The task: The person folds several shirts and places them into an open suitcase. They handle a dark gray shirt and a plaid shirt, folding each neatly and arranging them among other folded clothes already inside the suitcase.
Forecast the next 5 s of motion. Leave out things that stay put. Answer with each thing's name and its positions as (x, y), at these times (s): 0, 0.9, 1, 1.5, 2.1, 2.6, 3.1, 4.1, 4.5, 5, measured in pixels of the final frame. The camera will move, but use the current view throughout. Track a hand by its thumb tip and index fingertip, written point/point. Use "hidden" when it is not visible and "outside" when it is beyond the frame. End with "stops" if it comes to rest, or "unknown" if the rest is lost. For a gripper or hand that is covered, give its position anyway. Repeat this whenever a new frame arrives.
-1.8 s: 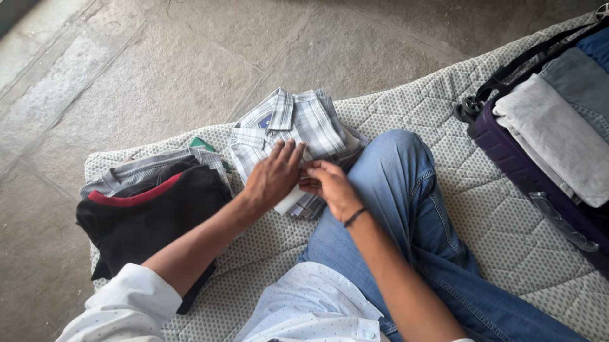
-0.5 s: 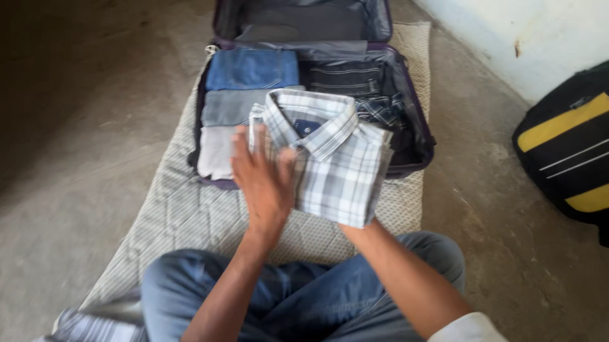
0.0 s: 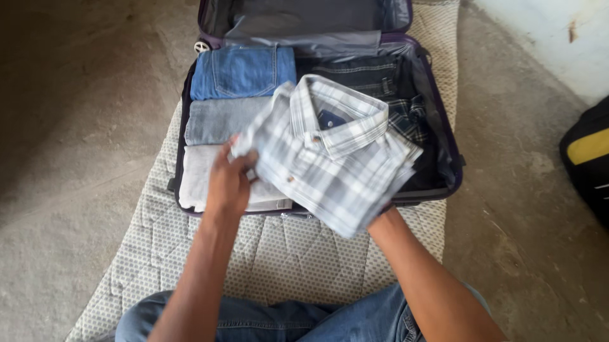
gray and white plaid shirt: (326, 155) (305, 154) (303, 149) (296, 146) (300, 152) (305, 154) (298, 157) (261, 160) (263, 158) (273, 160)
left hand: (250, 155)/(243, 138) (330, 176)/(306, 142) (344, 184)/(312, 142) (320, 167)/(303, 144) (330, 178)/(308, 143) (326, 205)/(323, 149) (249, 153)/(260, 144) (155, 183)/(132, 189) (181, 175)/(173, 168) (175, 157)/(148, 144)
right hand: (387, 147)/(339, 140) (353, 144)/(331, 141) (345, 147)/(326, 144) (337, 142)/(312, 151) (333, 153)/(325, 139) (353, 143)/(334, 142) (330, 144)/(323, 139) (334, 138)/(328, 133) (343, 139)/(340, 128) (355, 131)/(357, 138)

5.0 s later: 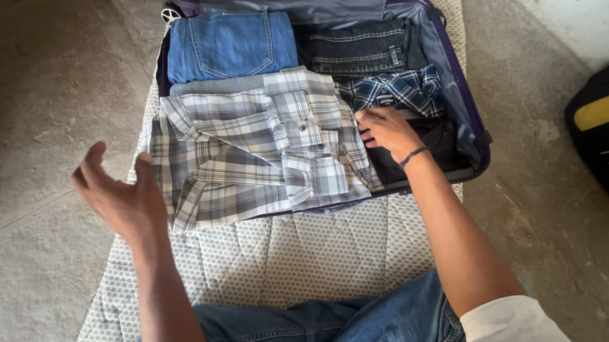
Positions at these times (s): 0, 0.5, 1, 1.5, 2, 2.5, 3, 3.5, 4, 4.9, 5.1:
gray and white plaid shirt: (262, 150) (263, 146) (264, 145) (245, 153) (263, 147) (326, 132) (331, 134) (328, 137) (321, 135) (320, 136) (313, 134)
left hand: (141, 160)/(102, 146) (172, 152)/(144, 137) (256, 162)/(246, 137) (242, 132)/(261, 116) (253, 121)/(269, 103) (489, 59)/(449, 46) (459, 114)/(426, 91) (474, 101)/(437, 74) (435, 110)/(421, 91) (427, 74)/(428, 57) (428, 75)/(429, 50)
right hand: (357, 114)/(356, 120) (351, 111)/(351, 126) (369, 86)/(334, 100) (259, 95)/(234, 106) (235, 104)/(249, 74) (491, 51)/(443, 43) (527, 63)/(480, 49) (537, 64)/(491, 49) (532, 67)/(486, 54) (537, 68)/(494, 55) (536, 69)/(493, 56)

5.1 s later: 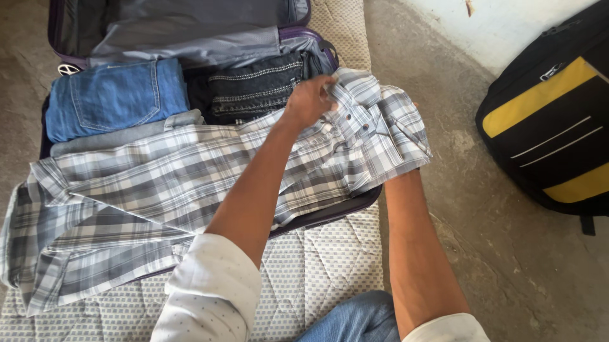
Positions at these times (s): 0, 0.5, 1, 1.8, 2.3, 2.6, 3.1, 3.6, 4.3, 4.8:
gray and white plaid shirt: (221, 181) (220, 184) (223, 186) (223, 183) (223, 183) (225, 183) (196, 195) (194, 191) (198, 196) (194, 198)
left hand: (333, 107)/(331, 83) (331, 116)/(326, 97) (374, 139)/(392, 133) (345, 166)/(344, 143) (357, 189)/(339, 174) (331, 113)/(326, 108) (275, 125)/(310, 110) (300, 125)/(300, 122) (316, 179)/(297, 146) (325, 144)/(311, 118)
right hand: (421, 97)/(382, 86) (419, 96)/(380, 86) (415, 95)/(379, 87) (414, 94)/(376, 87) (415, 92)/(376, 87) (414, 87)/(374, 82) (326, 102)/(312, 105) (329, 122)/(334, 120) (322, 131)/(331, 121) (325, 139)/(333, 127)

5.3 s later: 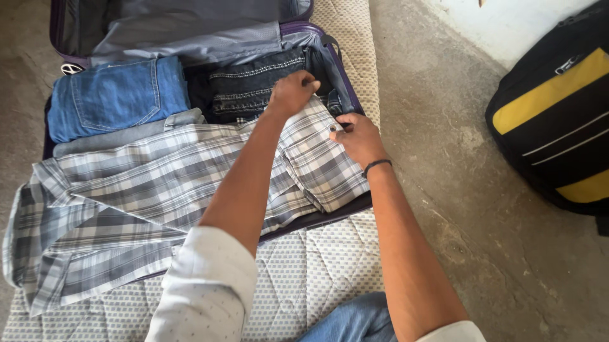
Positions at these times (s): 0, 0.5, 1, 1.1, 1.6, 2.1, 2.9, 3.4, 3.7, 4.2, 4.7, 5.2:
left hand: (317, 85)/(311, 82) (320, 104)/(306, 84) (332, 144)/(313, 114) (333, 141)/(314, 110) (323, 143)/(318, 116) (293, 151)/(266, 133) (320, 166)/(313, 139) (318, 161)/(310, 136) (320, 181)/(312, 140) (306, 122)/(290, 117) (280, 107)/(282, 125) (261, 90)/(261, 100)
right hand: (331, 136)/(338, 120) (331, 126)/(339, 119) (328, 126)/(336, 113) (326, 127)/(334, 113) (329, 139)/(342, 122) (334, 136)/(344, 122) (334, 154)/(341, 126) (329, 143)/(339, 152) (336, 158)/(335, 147) (334, 154)/(329, 136) (337, 157)/(330, 141) (339, 158)/(331, 141)

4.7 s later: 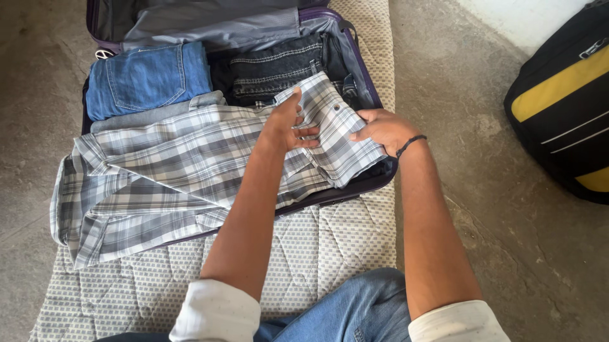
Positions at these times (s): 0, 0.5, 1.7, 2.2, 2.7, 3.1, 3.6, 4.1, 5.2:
gray and white plaid shirt: (217, 168) (213, 171) (193, 174) (197, 176) (195, 174) (195, 172) (189, 174) (189, 173) (181, 171)
left hand: (297, 89)/(298, 109) (279, 72)/(279, 84) (276, 141)/(275, 122) (272, 137)/(269, 112) (279, 147)/(246, 121) (277, 133)/(264, 113) (277, 114)/(253, 97) (274, 120)/(253, 95) (297, 151)/(268, 128)
right hand: (349, 138)/(343, 124) (351, 140)/(344, 125) (308, 130)/(306, 135) (300, 116)/(291, 132) (294, 125)/(287, 131) (291, 137)/(286, 133) (287, 126)/(278, 120) (280, 96)/(266, 92) (274, 114)/(262, 92)

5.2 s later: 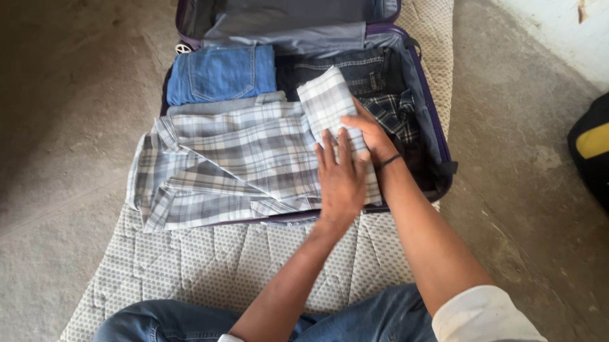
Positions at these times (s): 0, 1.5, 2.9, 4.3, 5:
gray and white plaid shirt: (257, 158) (263, 157) (222, 168) stops
left hand: (367, 154)/(342, 129) (369, 192)/(366, 188) (278, 192)/(280, 180) (295, 125)/(273, 103) (308, 117)/(292, 89)
right hand: (347, 117)/(337, 97) (356, 102)/(341, 106) (318, 119)/(299, 138) (321, 115)/(295, 119) (328, 115)/(299, 107)

